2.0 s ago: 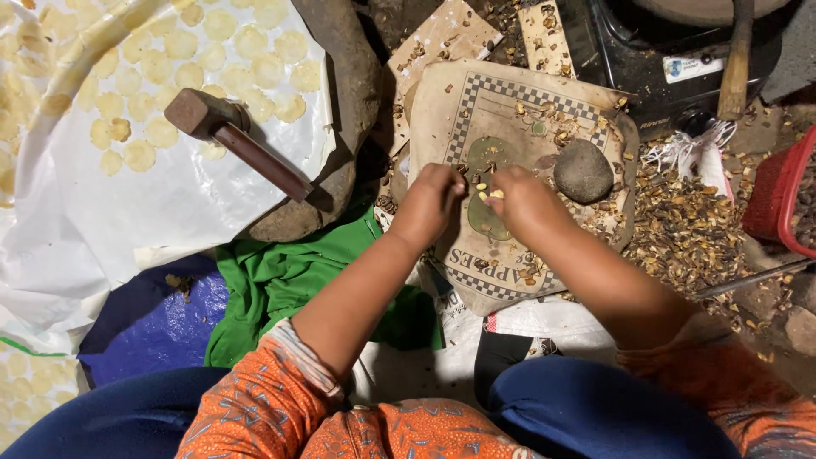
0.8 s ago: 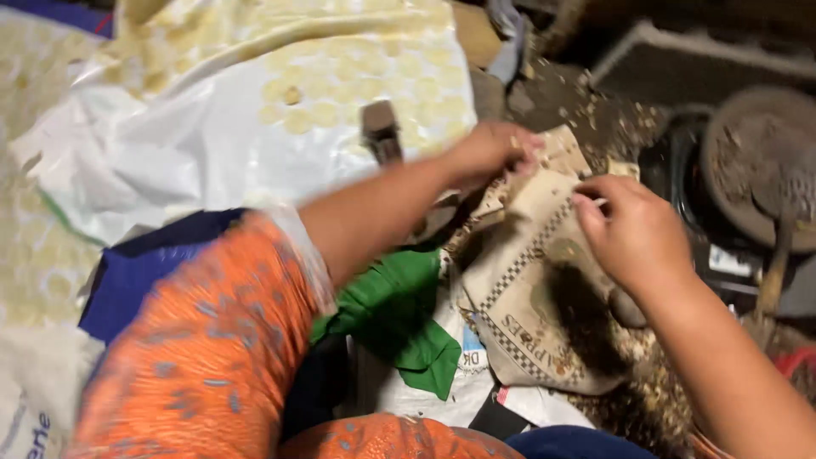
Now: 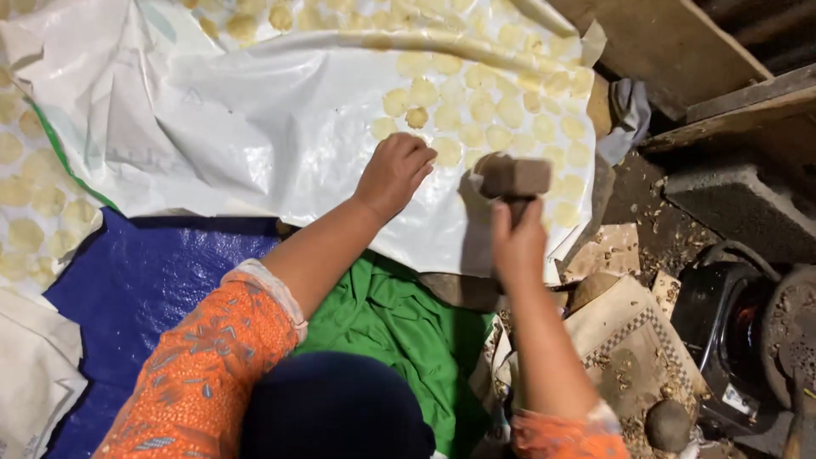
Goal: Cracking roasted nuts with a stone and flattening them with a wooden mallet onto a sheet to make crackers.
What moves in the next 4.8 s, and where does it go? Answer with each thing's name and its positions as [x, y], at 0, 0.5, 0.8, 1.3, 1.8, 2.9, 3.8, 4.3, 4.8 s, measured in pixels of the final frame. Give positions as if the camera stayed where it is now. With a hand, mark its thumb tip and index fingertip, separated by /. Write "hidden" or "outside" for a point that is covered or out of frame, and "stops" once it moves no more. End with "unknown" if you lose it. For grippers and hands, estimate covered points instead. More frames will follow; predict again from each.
wooden mallet: [514, 186] [554, 166] [481, 161] [458, 186] [453, 153] [452, 165] [482, 229] [487, 229] [496, 226]
white plastic sheet with crackers: [325, 121] [325, 121] [325, 121] [325, 121] [325, 121] [325, 121] [333, 126] [342, 130] [354, 130]
handful of peeled pale nuts: hidden hidden hidden hidden hidden hidden [289, 139] [301, 198] [272, 200]
left hand: [428, 172]/[434, 160] [428, 176]/[437, 169] [421, 159]/[421, 150] [400, 137]/[399, 130] [397, 155]/[395, 139] [398, 165]/[384, 123] [272, 117]/[291, 108] [282, 185]/[293, 175] [288, 191]/[292, 186]
right hand: [495, 209]/[518, 206] [517, 200]/[514, 203] [476, 181]/[493, 189] [461, 200]/[487, 191] [453, 174]/[476, 177] [450, 182]/[480, 176] [474, 249]/[504, 237] [477, 248]/[503, 235] [485, 248]/[511, 238]

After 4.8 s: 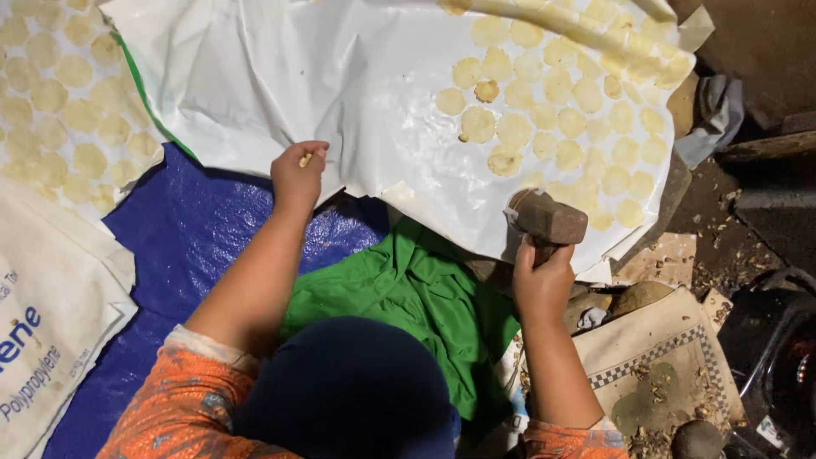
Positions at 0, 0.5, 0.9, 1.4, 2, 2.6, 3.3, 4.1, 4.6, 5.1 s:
wooden mallet: [547, 224] [548, 225] [545, 225] [542, 225] [576, 308] [589, 273] [737, 319] [610, 249] [604, 268] [562, 260]
white plastic sheet with crackers: [402, 96] [408, 89] [403, 82] [417, 88] stops
handful of peeled pale nuts: [306, 159] [287, 170] [267, 151] hidden hidden hidden [588, 193] stops
left hand: [325, 152]/[328, 148] [310, 169]/[307, 162] [267, 131]/[272, 124] [462, 137]/[461, 127] [541, 174]/[541, 171] [529, 145]/[543, 128] [558, 249]/[593, 242] [503, 144]/[520, 140] [544, 236]/[564, 228] [545, 218]/[565, 203]
right hand: [526, 242]/[554, 234] [527, 238]/[555, 231] [526, 237]/[554, 229] [526, 244]/[557, 233] [561, 320]/[574, 323] [575, 281]/[588, 283] [682, 317]/[664, 318] [590, 266]/[600, 278] [592, 277]/[596, 285] [551, 276]/[568, 287]

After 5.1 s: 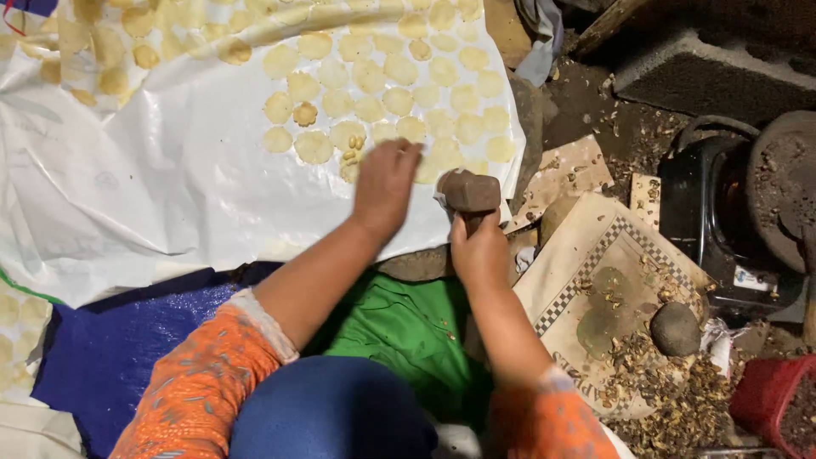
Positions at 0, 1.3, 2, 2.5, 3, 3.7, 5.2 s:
wooden mallet: [471, 199] [495, 170] [570, 257] [508, 206] hidden [430, 199] [412, 197]
left hand: [418, 171]/[422, 149] [355, 152]/[352, 134] [447, 216]/[444, 209] [352, 145]/[355, 134] [429, 194]/[431, 169] [343, 154]/[344, 144] [304, 157]/[289, 128]
right hand: [465, 219]/[491, 220] [487, 184]/[509, 183] [537, 241]/[526, 254] [489, 217]/[511, 208] [536, 207]/[544, 204] [451, 212]/[475, 198] [444, 218]/[474, 197]

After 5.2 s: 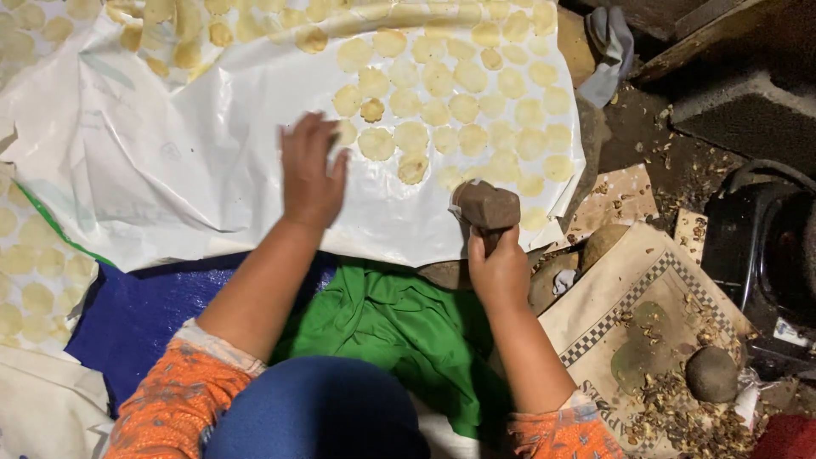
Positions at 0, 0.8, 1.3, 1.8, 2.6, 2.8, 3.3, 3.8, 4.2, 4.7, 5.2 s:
wooden mallet: [487, 212] [637, 326] [561, 316] stops
white plastic sheet with crackers: [296, 117] [306, 106] [303, 117] [299, 154] [311, 160] [305, 148] [336, 117] stops
white sack strip with green and blue print: hidden hidden hidden hidden hidden hidden hidden [260, 147] [385, 162] [330, 186] [300, 266]
left hand: [344, 154]/[335, 124] [87, 205]/[39, 227] [118, 111]/[58, 98] [125, 243]/[113, 245] [122, 235]/[94, 237] [140, 259]/[110, 261] [223, 305]/[228, 269] outside [164, 240]/[95, 215] [39, 223]/[61, 240] [76, 258]/[10, 245]
right hand: [474, 230]/[506, 213] [651, 317]/[636, 320] [544, 261]/[541, 283] [520, 192]/[523, 195] [384, 301]/[395, 300] [457, 246]/[457, 238] [368, 383]/[348, 344] [458, 202]/[449, 194] [586, 189]/[581, 187] [599, 241]/[599, 249] [522, 309]/[533, 308]

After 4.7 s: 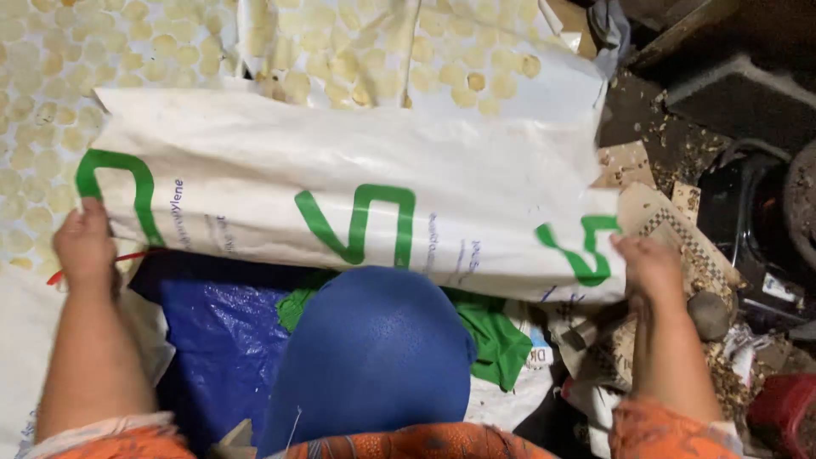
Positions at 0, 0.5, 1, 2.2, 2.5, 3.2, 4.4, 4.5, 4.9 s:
wooden mallet: [589, 331] [589, 331] [628, 300] [528, 164] [554, 164] stops
white sack strip with green and blue print: [357, 191] [331, 267] [310, 287] [355, 279] [495, 277] stops
perforated ladle with wooden handle: hidden hidden outside outside outside outside [811, 276] [810, 278] [781, 262]
left hand: [93, 213]/[109, 231] [119, 250]/[57, 235] [382, 326]/[391, 309] [365, 337]/[369, 337] unknown
right hand: [616, 239]/[614, 247] [538, 308]/[547, 307] [602, 309]/[625, 326] [510, 193]/[539, 175] [606, 237]/[620, 226] [798, 346]/[815, 340] [772, 337]/[791, 334] [765, 337]/[785, 335] [752, 314]/[760, 313]

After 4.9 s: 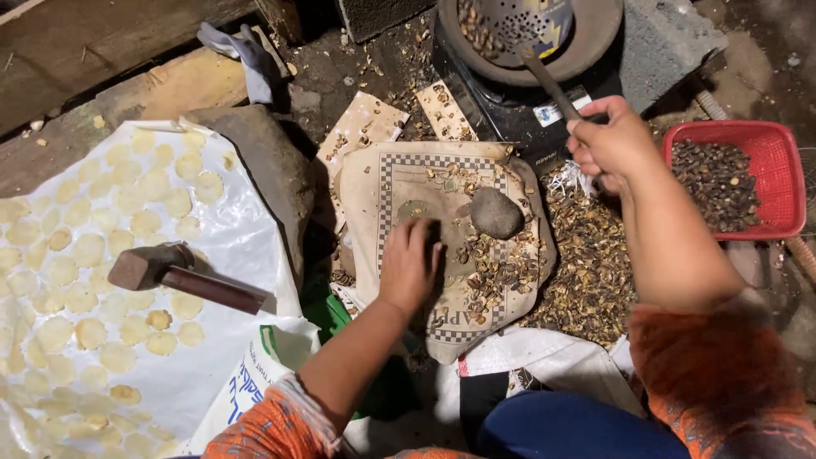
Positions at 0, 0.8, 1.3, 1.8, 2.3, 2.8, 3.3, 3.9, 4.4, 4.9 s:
round grey stone: [496, 213] [496, 213] [496, 213] [496, 213] [496, 213] [496, 213] [462, 216] [438, 240] [433, 226] [427, 223]
perforated ladle with wooden handle: [533, 59] [539, 63] [533, 77] [534, 70] [482, 169] [524, 72] stops
scoop of roasted brown nuts: [479, 31] [518, 35] [503, 54] [502, 53] [456, 126] [417, 186] [384, 238] [378, 245] [372, 252] hidden
left hand: [445, 252]/[444, 231] [443, 249]/[427, 214] [439, 248]/[424, 214] [437, 249]/[418, 212] [446, 249]/[402, 196] [421, 248]/[418, 234] [419, 241]/[411, 226] [421, 236]/[411, 228] [409, 252]/[395, 230] [407, 247]/[400, 234]
right hand: [572, 128]/[587, 112] [589, 136]/[599, 123] [591, 145]/[599, 130] [596, 150]/[606, 133] [601, 243]/[600, 219] [494, 200]/[502, 173] [461, 231]/[472, 197] [436, 243]/[442, 216] [429, 238]/[438, 207] [423, 224]/[435, 200]

